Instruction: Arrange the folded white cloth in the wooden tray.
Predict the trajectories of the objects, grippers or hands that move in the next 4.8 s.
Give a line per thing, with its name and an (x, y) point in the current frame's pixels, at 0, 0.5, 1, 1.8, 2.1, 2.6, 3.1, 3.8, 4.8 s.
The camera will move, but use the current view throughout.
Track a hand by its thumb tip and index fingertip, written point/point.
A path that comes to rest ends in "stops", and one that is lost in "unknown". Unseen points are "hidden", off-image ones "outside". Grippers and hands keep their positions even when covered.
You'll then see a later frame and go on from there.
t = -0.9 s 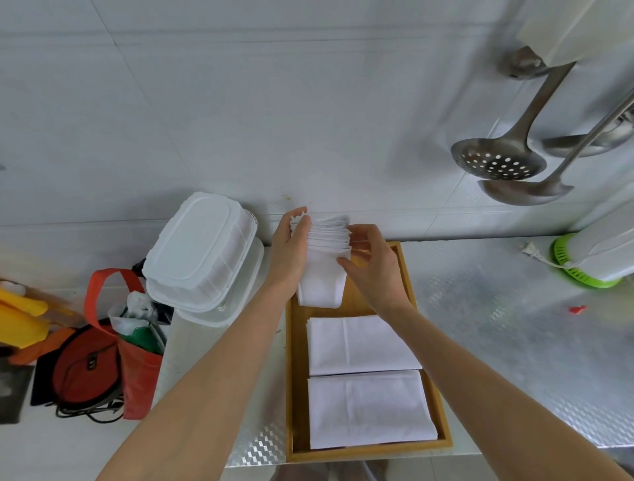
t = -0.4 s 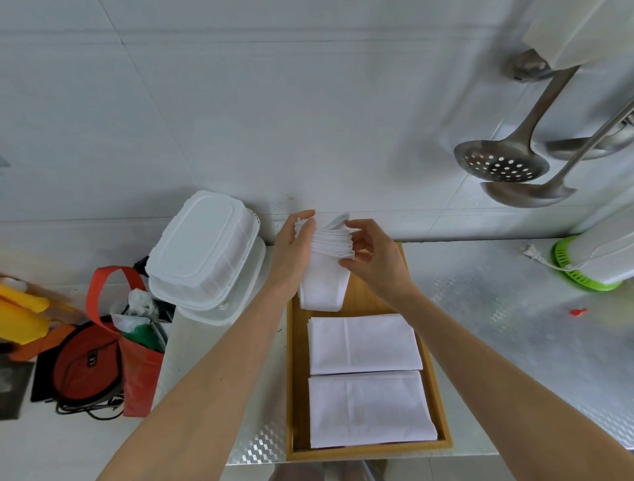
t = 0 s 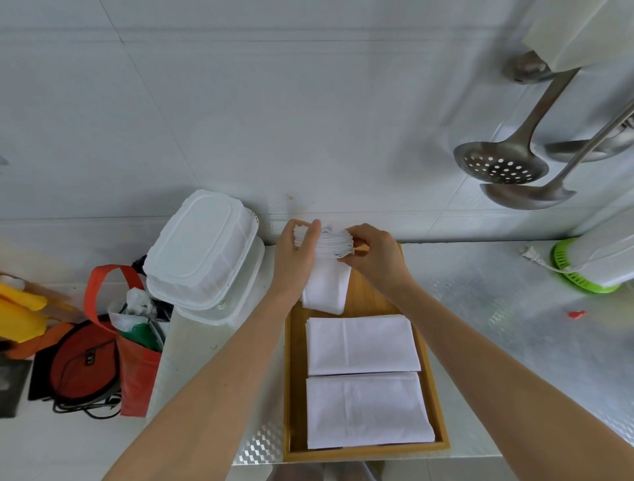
stack of folded white cloths: (326, 268) (332, 262) (338, 262) (349, 259) (354, 262) (346, 279) (346, 278) (350, 282) (358, 292)
left hand: (315, 220)/(317, 231) (312, 207)/(312, 228) (313, 205)/(326, 218) (326, 267)/(326, 252) (332, 266)/(330, 256) (323, 260)/(314, 250) (322, 311)/(303, 252) (318, 265)/(301, 249) (325, 283)/(314, 257)
right hand: (339, 254)/(337, 236) (333, 283)/(338, 264) (334, 267)/(337, 249) (375, 249)/(383, 225) (389, 268)/(391, 239) (378, 265)/(387, 252) (376, 302)/(385, 282) (377, 251)/(384, 243) (376, 272)/(385, 277)

